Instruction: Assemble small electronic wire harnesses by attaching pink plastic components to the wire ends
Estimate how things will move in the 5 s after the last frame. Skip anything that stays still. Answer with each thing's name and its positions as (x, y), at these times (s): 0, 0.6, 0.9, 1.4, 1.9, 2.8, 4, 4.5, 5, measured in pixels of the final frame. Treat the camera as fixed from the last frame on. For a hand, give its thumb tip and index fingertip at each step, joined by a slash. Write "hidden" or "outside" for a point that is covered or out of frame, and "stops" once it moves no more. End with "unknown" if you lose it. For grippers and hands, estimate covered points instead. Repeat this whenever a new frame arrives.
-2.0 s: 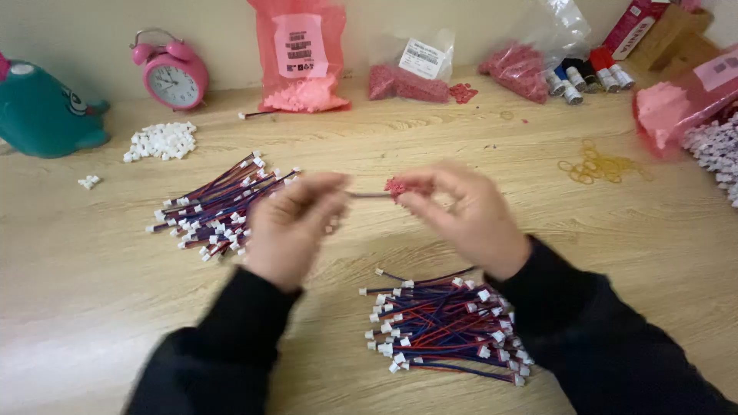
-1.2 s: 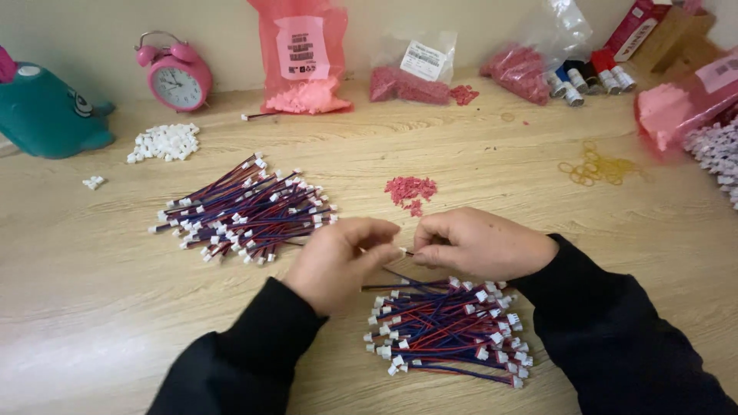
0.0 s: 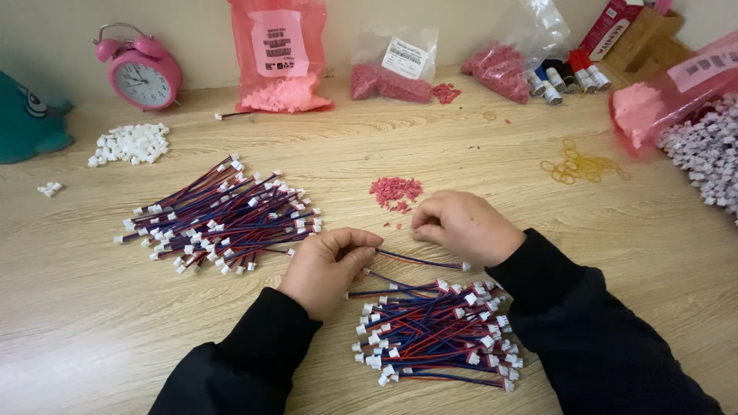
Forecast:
red and blue wire harness with white connectors: (420, 262) (419, 261) (408, 249) (391, 234) (399, 228) (403, 231) (403, 238) (340, 206) hidden
left hand: (372, 256)/(378, 245) (372, 253)/(376, 242) (366, 247)/(371, 237) (361, 235)/(361, 225) (363, 234)/(355, 218) (364, 238)/(358, 222) (366, 239)/(359, 214) (298, 211)/(292, 184) (275, 251)/(296, 228)
right hand: (416, 233)/(418, 231) (420, 213)/(417, 211) (406, 219)/(399, 216) (383, 242)/(375, 221) (376, 233)/(369, 225) (369, 241)/(370, 232) (375, 243)/(368, 235) (386, 222)/(379, 217) (380, 273)/(387, 269)

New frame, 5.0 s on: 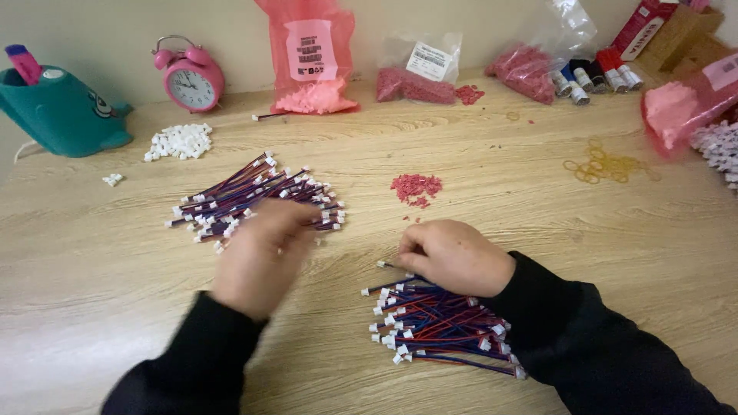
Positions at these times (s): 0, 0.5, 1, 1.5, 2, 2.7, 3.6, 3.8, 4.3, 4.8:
red and blue wire harness with white connectors: (398, 284) (418, 276) (410, 256) (392, 178) (388, 187) (396, 212) (413, 218) stops
left hand: (307, 235)/(325, 214) (374, 288)/(379, 264) (367, 268)/(374, 260) (346, 193)/(350, 186) (351, 204)/(353, 197) (370, 214)/(373, 206) (384, 221)/(379, 213) stops
right hand: (401, 260)/(408, 257) (440, 278)/(439, 268) (434, 253)/(433, 260) (416, 220)/(415, 215) (425, 210)/(428, 206) (398, 224)/(392, 206) (388, 226)/(390, 219) (382, 223)/(379, 222) stops

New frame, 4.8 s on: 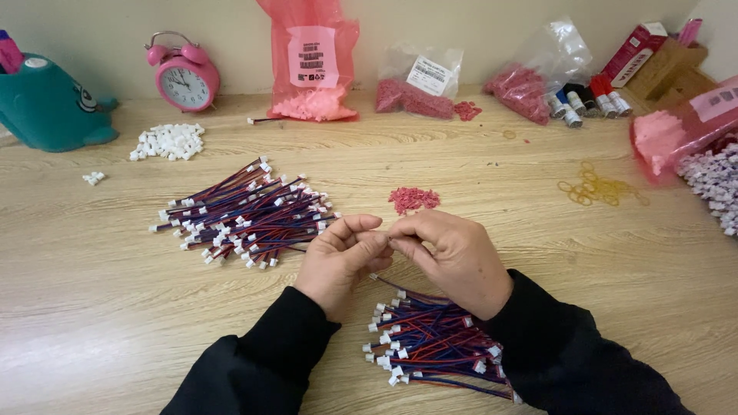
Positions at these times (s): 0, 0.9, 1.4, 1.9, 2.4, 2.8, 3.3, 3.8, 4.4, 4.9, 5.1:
red and blue wire harness with white connectors: (417, 240) (416, 240) (416, 235) (429, 275) (459, 325) (431, 226) (423, 227) (431, 230) (437, 235) (379, 214) (248, 203)
left hand: (384, 238)/(377, 225) (382, 239)/(375, 227) (386, 243)/(380, 230) (378, 267)/(382, 252) (401, 309)/(396, 292) (390, 231)/(380, 216) (394, 229)/(387, 213) (395, 235)/(389, 217) (395, 237)/(391, 216) (352, 217)/(349, 201) (255, 212)/(256, 202)
right hand: (391, 239)/(384, 238) (387, 247)/(390, 245) (398, 238)/(400, 243) (466, 238)/(461, 224) (502, 285)/(503, 274) (454, 221)/(458, 213) (409, 231)/(402, 221) (407, 237)/(411, 230) (414, 235)/(408, 237) (421, 233)/(418, 227) (406, 290)/(414, 282)

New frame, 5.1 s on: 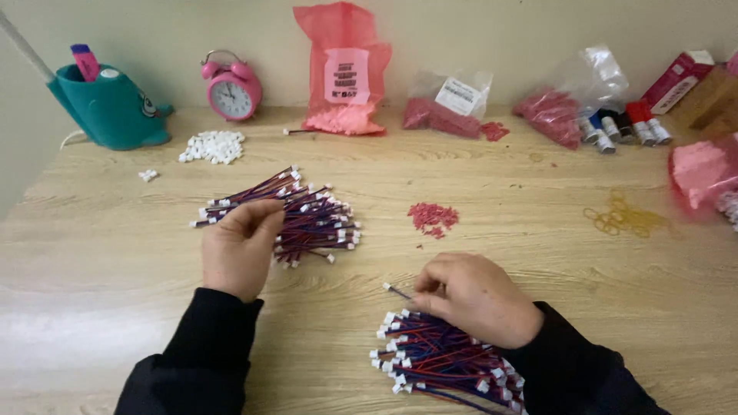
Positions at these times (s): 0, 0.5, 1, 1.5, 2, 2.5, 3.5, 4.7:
red and blue wire harness with white connectors: (420, 304) (429, 289) (384, 204) (415, 206) (434, 245) (425, 241) (432, 239) (416, 247)
left hand: (284, 216)/(286, 207) (405, 290)/(408, 280) (340, 220)/(348, 211) (372, 224)/(379, 212) (399, 243)/(403, 233) (402, 241)/(407, 233) (402, 242)/(397, 224) (412, 248)/(414, 250)
right hand: (414, 300)/(423, 293) (426, 292)/(434, 296) (449, 252)/(442, 247) (426, 244)/(423, 240) (459, 228)/(453, 232) (424, 228)/(422, 232) (411, 243)/(408, 236) (414, 244)/(406, 242)

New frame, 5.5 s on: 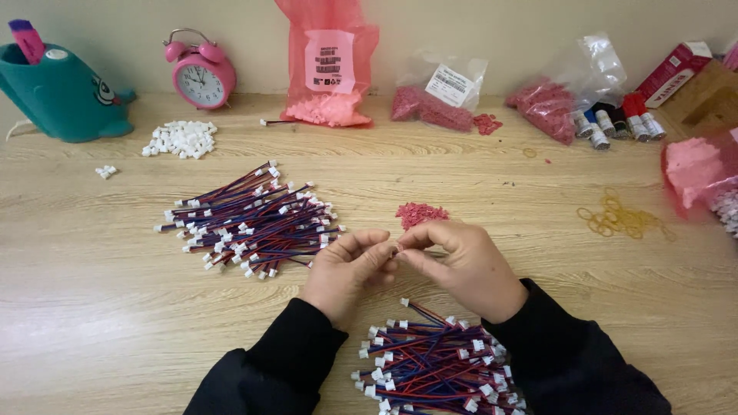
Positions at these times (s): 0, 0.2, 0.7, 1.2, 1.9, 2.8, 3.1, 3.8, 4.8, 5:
red and blue wire harness with white connectors: (424, 252) (420, 248) (420, 255) (421, 255) (397, 243) hidden hidden hidden hidden hidden
red and blue wire harness with white connectors: hidden hidden hidden hidden hidden (424, 321) (436, 287) (445, 278) stops
left hand: (389, 246)/(387, 240) (385, 244)/(382, 235) (386, 247)/(383, 235) (388, 250)/(384, 235) (369, 239)/(361, 215) (392, 333)/(396, 313) (397, 288)/(402, 271) (406, 270)/(412, 265) (404, 257)/(407, 254) (405, 259)/(407, 254)
right hand: (402, 254)/(396, 245) (400, 256)/(396, 248) (394, 258)/(387, 253) (396, 258)/(389, 254) (416, 251)/(405, 238) (459, 327)/(460, 330) (468, 297)/(467, 298) (441, 243)/(443, 238) (444, 229)/(443, 231) (440, 241)/(431, 233)

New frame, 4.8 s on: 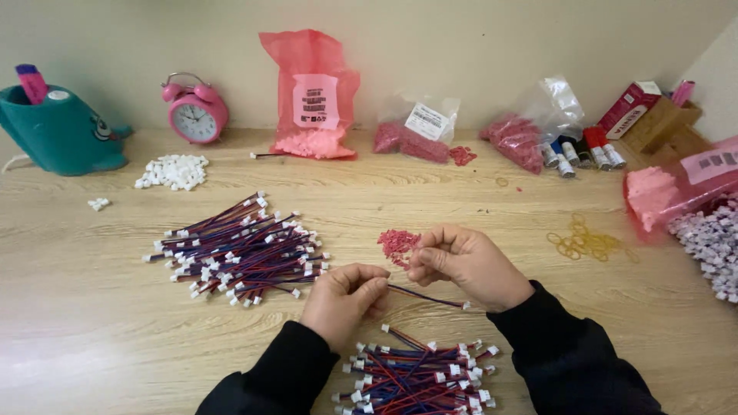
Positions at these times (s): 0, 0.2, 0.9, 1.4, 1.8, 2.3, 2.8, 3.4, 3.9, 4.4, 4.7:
red and blue wire harness with white connectors: (426, 296) (426, 295) (425, 293) (423, 293) (421, 294) (423, 295) (401, 282) (399, 279) (404, 272) (409, 277) (413, 281)
left hand: (385, 281)/(388, 278) (386, 282)/(388, 278) (384, 281)/(385, 276) (384, 281)/(385, 277) (385, 281)/(385, 278) (385, 282)/(385, 278) (379, 276)/(382, 272) (373, 271)/(374, 265) (374, 270)/(368, 257) (381, 278)/(373, 262) (381, 280)/(376, 261)
right hand: (420, 254)/(419, 255) (416, 265)/(409, 257) (415, 258)/(410, 248) (416, 258)/(408, 253) (411, 261)/(411, 255) (419, 256)/(411, 249) (403, 283)/(397, 265) (390, 290)/(379, 275) (394, 276)/(383, 270) (386, 286)/(378, 276) (388, 288)/(381, 271)

